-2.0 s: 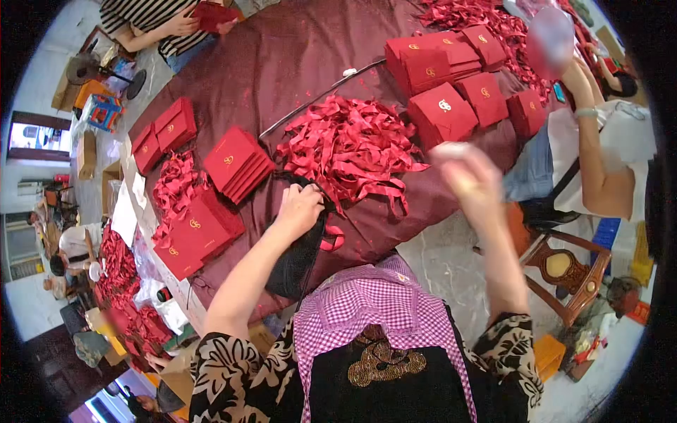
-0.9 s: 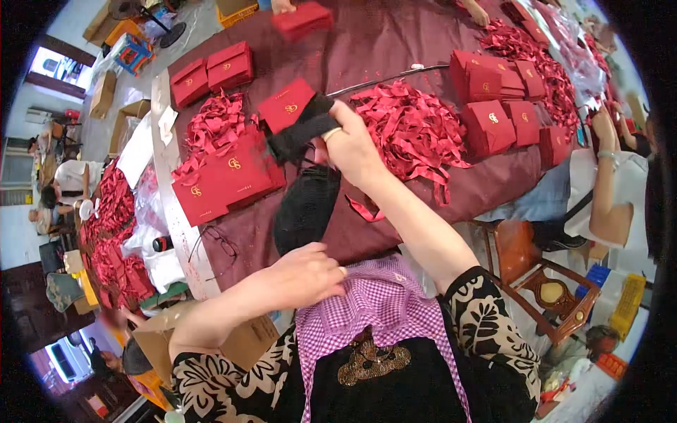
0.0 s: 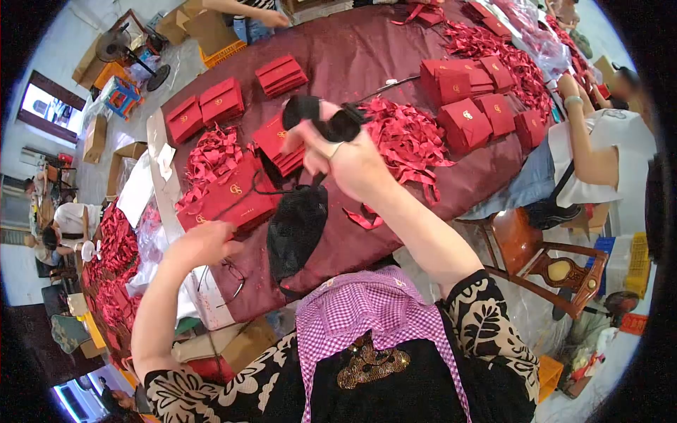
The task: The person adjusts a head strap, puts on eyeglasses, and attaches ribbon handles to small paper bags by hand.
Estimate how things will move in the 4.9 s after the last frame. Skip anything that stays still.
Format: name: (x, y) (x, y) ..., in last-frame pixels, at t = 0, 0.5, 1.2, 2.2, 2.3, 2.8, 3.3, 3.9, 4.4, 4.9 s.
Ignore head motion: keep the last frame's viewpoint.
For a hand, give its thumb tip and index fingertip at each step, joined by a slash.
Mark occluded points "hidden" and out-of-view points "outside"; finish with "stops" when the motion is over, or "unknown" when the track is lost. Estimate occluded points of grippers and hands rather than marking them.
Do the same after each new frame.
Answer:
black waist pouch with strap: (296, 228) (300, 244) (299, 232) (331, 226) (332, 229) (289, 277) (303, 331) hidden hidden hidden
left hand: (236, 247)/(229, 234) (295, 190)/(290, 159) (277, 178)/(292, 175) (335, 263)/(331, 264) (330, 258)/(320, 263) (312, 296)/(306, 296) (306, 380)/(296, 381) (323, 373)/(315, 377) (318, 372)/(321, 377) (353, 313)/(355, 298)
right hand: (302, 127)/(294, 122) (266, 194)/(240, 158) (313, 303)/(317, 283) (352, 272)/(346, 264) (372, 280)/(365, 265) (417, 352)/(418, 358) (435, 332)/(432, 340) (447, 326)/(444, 334) (489, 310)/(484, 318) (511, 255)/(511, 266)

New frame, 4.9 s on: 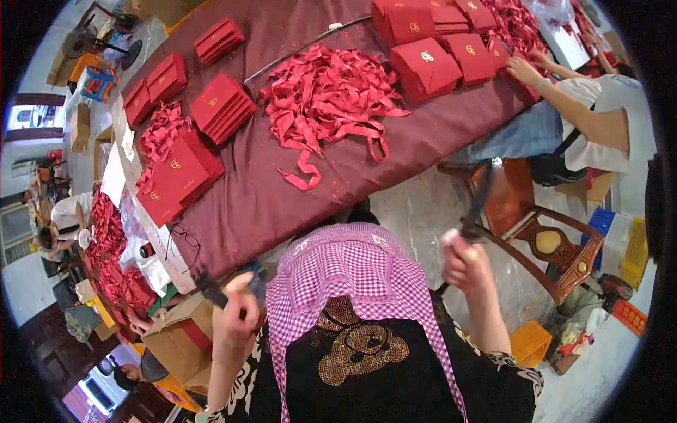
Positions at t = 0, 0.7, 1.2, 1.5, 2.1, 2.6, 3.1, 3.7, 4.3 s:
left hand: (239, 293)/(250, 275) (226, 323)/(233, 319) (145, 318)/(162, 318) (138, 315)/(151, 303) (276, 262)/(277, 256) (267, 265)/(272, 259) (262, 264)/(267, 256) (256, 271)/(259, 263) (256, 268)/(259, 260)
right hand: (456, 238)/(454, 252) (511, 270)/(491, 266) (428, 229)/(396, 230) (433, 247)/(418, 235) (302, 262)/(299, 236) (311, 248)/(303, 240) (294, 255)/(287, 250) (293, 252)/(293, 243) (290, 252)/(291, 241)

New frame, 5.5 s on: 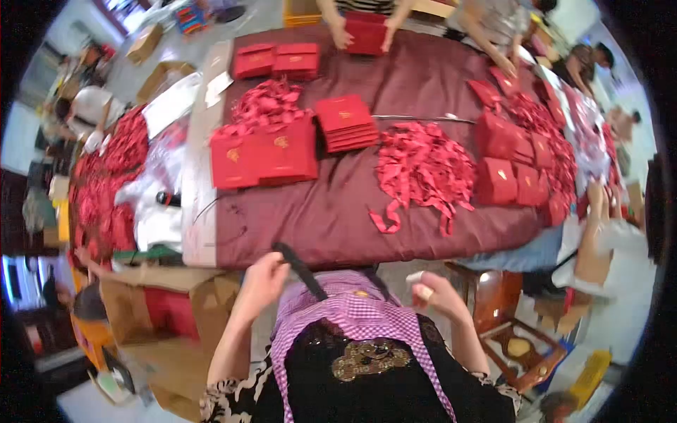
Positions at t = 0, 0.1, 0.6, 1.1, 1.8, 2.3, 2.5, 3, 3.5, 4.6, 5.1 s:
stack of red paper bags: (346, 123) (346, 123) (346, 123) (346, 123) (347, 122) (346, 124) (348, 123) (359, 124) (366, 173) (319, 210) (284, 213)
left hand: (288, 267)/(285, 261) (266, 261)/(261, 252) (319, 251)/(317, 239) (326, 252)/(319, 244) (332, 119)/(329, 132) (335, 127)/(326, 139) (340, 126)/(335, 137) (354, 128)/(339, 129) (365, 191)/(344, 161) (316, 233)/(308, 206) (277, 226)/(268, 213)
right hand: (415, 288)/(410, 283) (432, 274)/(426, 269) (374, 240)/(366, 214) (417, 177)/(412, 170) (362, 121)/(380, 116) (367, 122)/(379, 121) (368, 121)/(376, 121) (376, 118)/(377, 114) (390, 178)/(385, 150) (338, 229)/(352, 203) (292, 220)/(295, 212)

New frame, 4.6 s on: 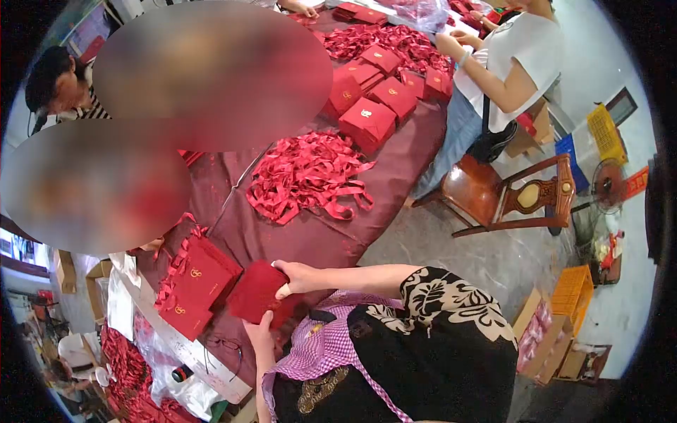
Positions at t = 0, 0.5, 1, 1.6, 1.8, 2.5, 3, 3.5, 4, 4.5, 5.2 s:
stack of red paper bags: (259, 294) (246, 316) stops
red plastic stool: (373, 391) (373, 391) (373, 391) (373, 391) (373, 391) (373, 391) (373, 391) (380, 392) (415, 357) (420, 375) (417, 383)
left hand: (271, 313)/(249, 299) (248, 330)/(236, 326) (248, 329)/(227, 335) (250, 326)/(229, 335) (245, 335)/(227, 342) (309, 368)/(304, 366) (351, 370)/(350, 370) (359, 379)/(361, 379) (321, 366)/(319, 362) (324, 363)/(322, 359) (321, 350)/(318, 349)
right hand: (279, 297)/(272, 268) (252, 317)/(250, 309) (246, 312)/(246, 297) (249, 309)/(248, 286) (261, 298)/(257, 284) (362, 291)/(368, 290) (357, 281)/(361, 279) (395, 255)/(398, 255) (408, 351)/(411, 349) (402, 389)/(404, 385) (395, 384)/(398, 385)

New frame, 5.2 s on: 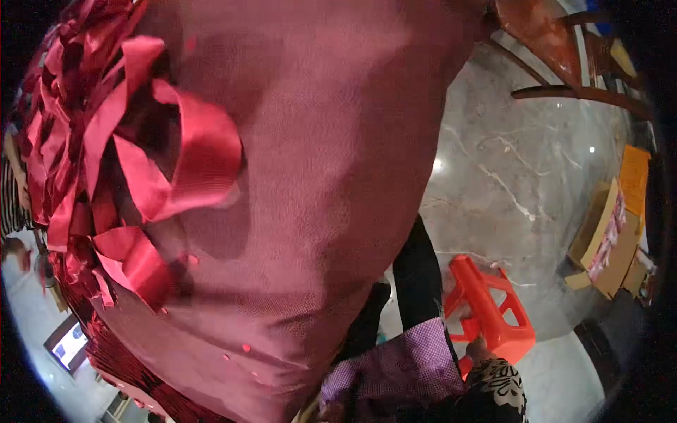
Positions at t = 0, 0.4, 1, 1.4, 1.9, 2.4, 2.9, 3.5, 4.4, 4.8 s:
red plastic stool: (489, 315) (478, 282) (447, 324) hidden hidden hidden hidden hidden hidden hidden
left hand: (342, 384)/(339, 378) (323, 402)/(321, 396) outside/(296, 421) (307, 406)/(310, 402) (323, 374)/(325, 370) outside outside unknown
right hand: (464, 342)/(467, 342) (471, 334)/(474, 336) (428, 324)/(432, 322) (437, 276)/(442, 272) (455, 219)/(457, 208) outside unknown

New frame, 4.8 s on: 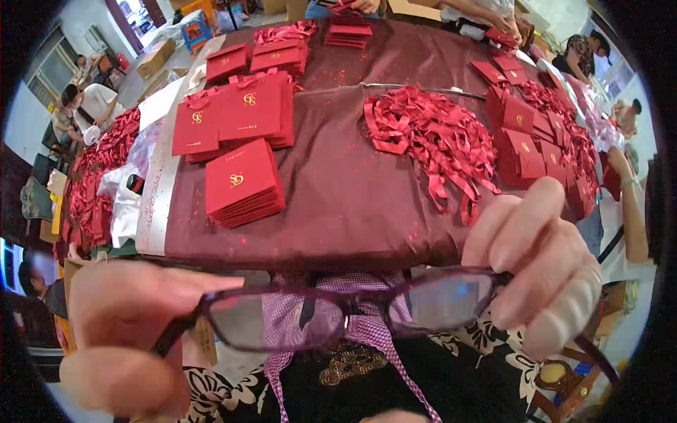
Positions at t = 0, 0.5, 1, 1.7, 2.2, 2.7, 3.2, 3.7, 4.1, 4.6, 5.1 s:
small stack of red paper bags: hidden hidden hidden hidden hidden (249, 180) (352, 173) (355, 179) (354, 181) (357, 184) (359, 188)
red ribbon handle: hidden hidden hidden hidden hidden hidden hidden hidden (392, 143) (394, 163) (399, 166)
right hand: (518, 355)/(511, 356) (545, 410)/(550, 416) (426, 216)/(412, 193) (254, 184)/(266, 163) (253, 196)/(270, 162) (280, 188)/(281, 160) (357, 215)/(353, 178) (395, 139)/(389, 123) (432, 141)/(427, 128) (378, 120)/(384, 119) (357, 173)/(358, 170)

